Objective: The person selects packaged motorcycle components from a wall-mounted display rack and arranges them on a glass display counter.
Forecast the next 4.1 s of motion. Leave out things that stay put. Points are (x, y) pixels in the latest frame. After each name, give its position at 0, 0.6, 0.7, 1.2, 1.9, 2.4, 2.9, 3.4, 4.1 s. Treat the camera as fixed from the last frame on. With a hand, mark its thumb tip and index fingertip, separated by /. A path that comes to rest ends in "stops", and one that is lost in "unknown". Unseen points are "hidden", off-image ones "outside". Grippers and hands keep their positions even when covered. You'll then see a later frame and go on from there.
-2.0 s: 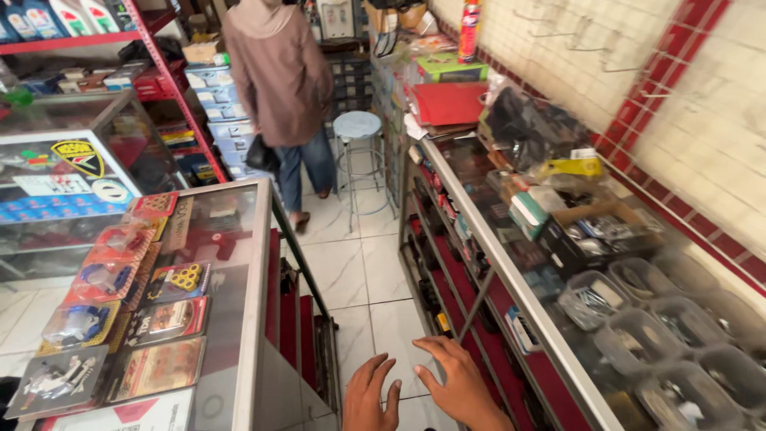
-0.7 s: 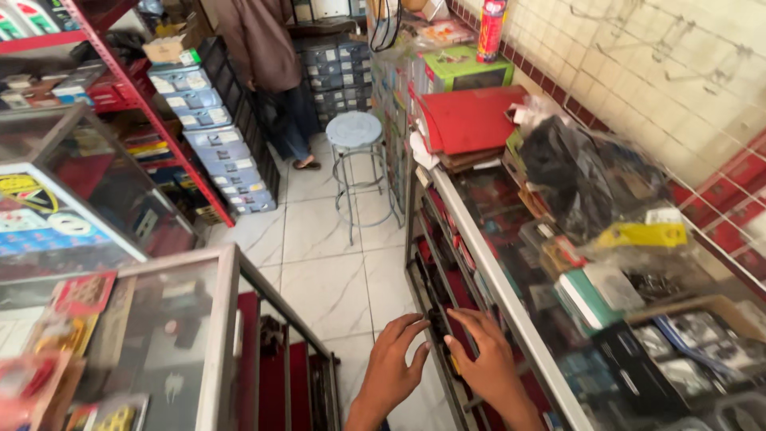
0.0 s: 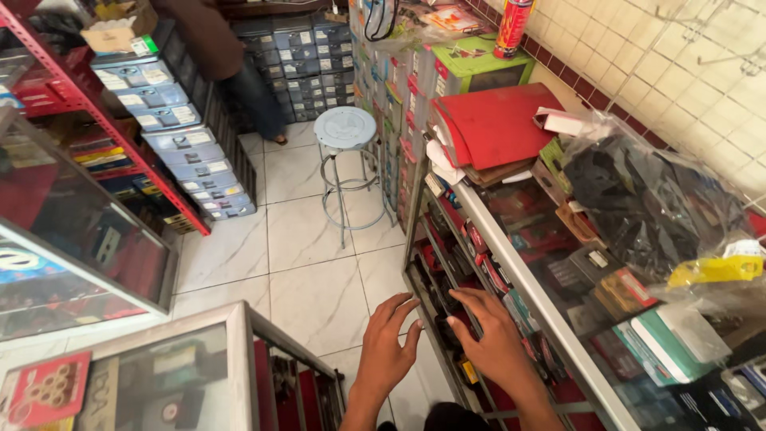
left hand: (421, 323)/(418, 302) (420, 225)/(418, 205) (428, 207)/(427, 187) (483, 146)/(487, 120) (527, 62)/(539, 36) outside outside outside outside
right hand: (453, 320)/(455, 292) (444, 210)/(447, 190) (450, 192)/(455, 172) (494, 141)/(499, 121) (544, 61)/(560, 35) outside outside outside outside

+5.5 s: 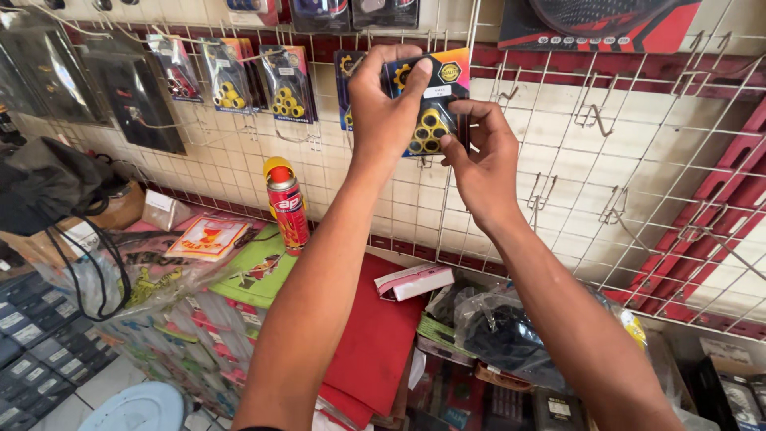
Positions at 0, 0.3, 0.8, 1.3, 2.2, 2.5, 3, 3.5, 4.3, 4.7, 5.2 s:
blister pack of yellow roller weights: (431, 104) (460, 102) (455, 212) (429, 353) outside outside outside hidden hidden hidden hidden
left hand: (428, 65)/(417, 55) (454, 89)/(433, 59) (460, 256)/(408, 171) (427, 393)/(385, 326) outside outside outside unknown
right hand: (445, 138)/(454, 110) (462, 143)/(480, 112) (474, 240)/(494, 189) (451, 366)/(459, 311) outside outside outside unknown

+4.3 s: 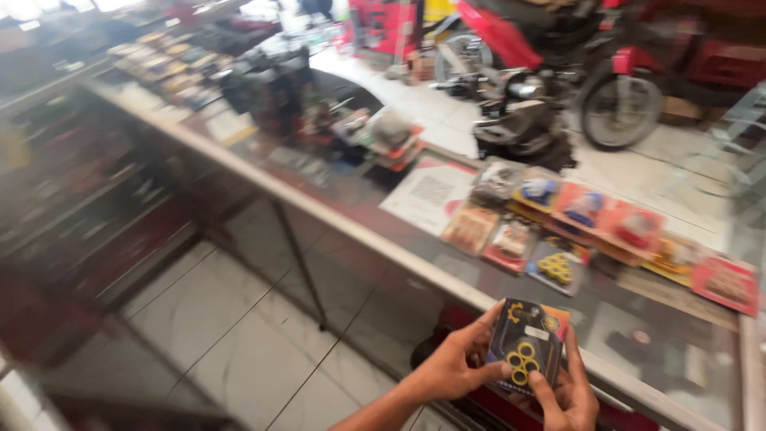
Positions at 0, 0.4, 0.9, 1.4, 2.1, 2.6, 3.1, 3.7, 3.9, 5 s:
blister pack of yellow roller weights: (527, 347) (393, 299) (278, 258) (175, 220) (121, 198) (117, 174) (118, 159) (88, 146) (72, 135) (73, 99)
left hand: (506, 372)/(500, 301) (372, 311)/(372, 271) (259, 266)/(246, 239) (163, 231)/(118, 223) (117, 210)/(76, 212) (113, 186)/(87, 175) (113, 169)/(89, 157) (86, 154)/(73, 142) (64, 142)/(37, 133) (67, 104)/(55, 91)
right hand: (536, 378)/(569, 335) (407, 319)/(432, 273) (289, 275)/(313, 233) (184, 227)/(202, 183) (128, 198)/(139, 157) (120, 174)/(134, 139) (121, 161)/(130, 133) (83, 148)/(101, 118) (71, 141)/(93, 112) (73, 103)/(98, 79)

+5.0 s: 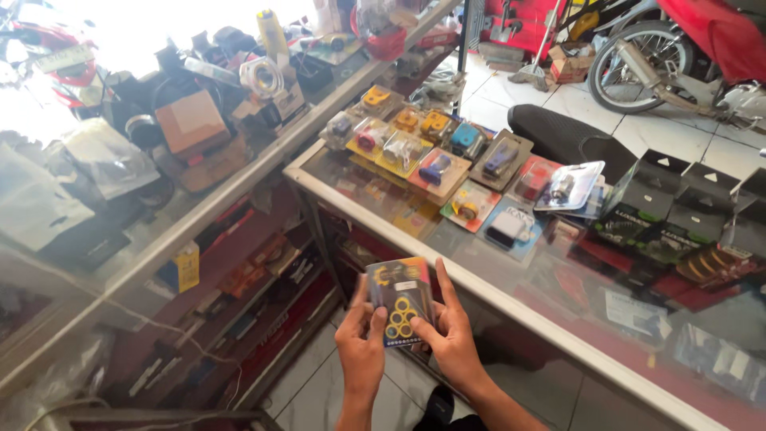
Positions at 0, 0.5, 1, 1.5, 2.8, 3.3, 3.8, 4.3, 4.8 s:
blister pack of yellow roller weights: (401, 302) (474, 224) (554, 197) (560, 221) (543, 186) (544, 184) (542, 180) (529, 190) (529, 190)
left hand: (386, 308)/(357, 275) (456, 226)/(446, 192) (523, 191)/(528, 157) (507, 177)/(518, 165) (501, 179)/(512, 163) (502, 181)/(512, 165) (507, 184)/(516, 167) (515, 192)/(525, 176) (623, 341)/(654, 332)
right hand: (414, 322)/(442, 260) (484, 237)/(513, 194) (555, 211)/(592, 183) (561, 219)/(590, 205) (524, 189)/(545, 171) (525, 188)/(539, 169) (527, 187)/(549, 163) (554, 197)/(562, 185) (662, 368)/(678, 358)

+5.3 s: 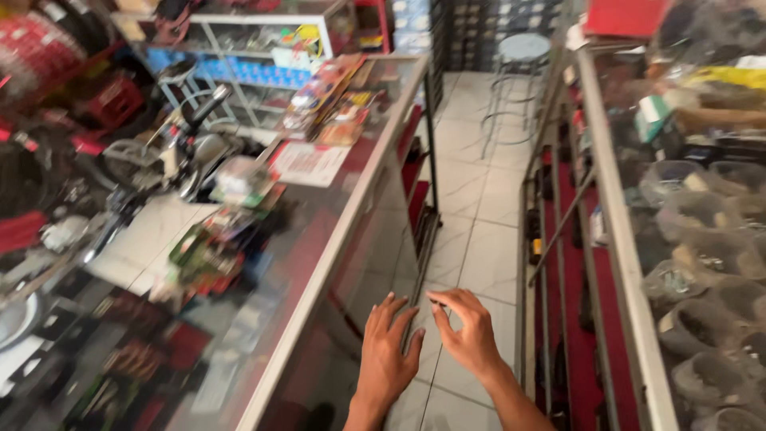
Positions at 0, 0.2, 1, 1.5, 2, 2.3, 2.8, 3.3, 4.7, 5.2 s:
left hand: (419, 331)/(414, 307) (462, 312)/(462, 290) (482, 199)/(485, 182) (471, 155)/(474, 138) (494, 108)/(498, 93) (517, 81)/(520, 65) (542, 68)/(547, 52) (542, 42)/(547, 27) outside outside
right hand: (434, 305)/(430, 292) (480, 296)/(477, 282) (501, 195)/(502, 180) (491, 150)/(496, 133) (509, 102)/(513, 89) (528, 75)/(533, 63) (552, 61)/(557, 51) (551, 35)/(556, 26) outside outside

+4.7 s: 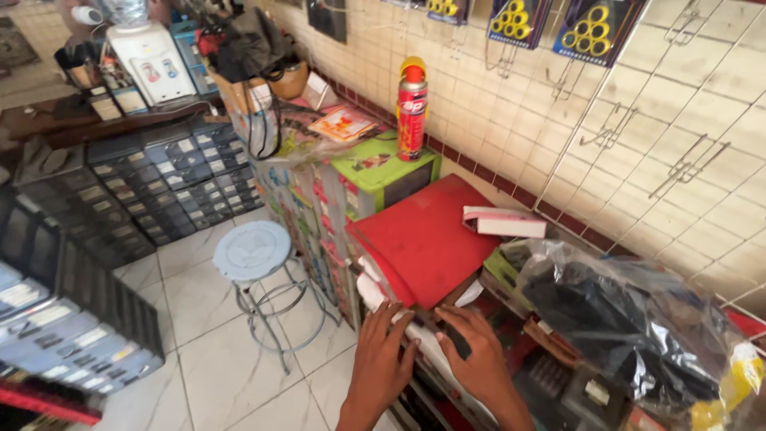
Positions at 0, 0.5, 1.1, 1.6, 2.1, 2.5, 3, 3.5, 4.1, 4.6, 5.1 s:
blister pack of yellow roller weights: (601, 17) (601, 17) (601, 17) (601, 17) (627, 1) outside (608, 9) (612, 23) (632, 26) (613, 37) (533, 140)
left hand: (415, 343)/(409, 313) (463, 261)/(465, 233) (471, 59)/(490, 41) outside outside outside outside outside outside outside (451, 89)/(467, 80)
right hand: (440, 335)/(440, 310) (477, 271)/(480, 242) (524, 88)/(532, 59) (540, 0)/outside outside outside outside (548, 0)/outside outside outside (487, 109)/(501, 85)

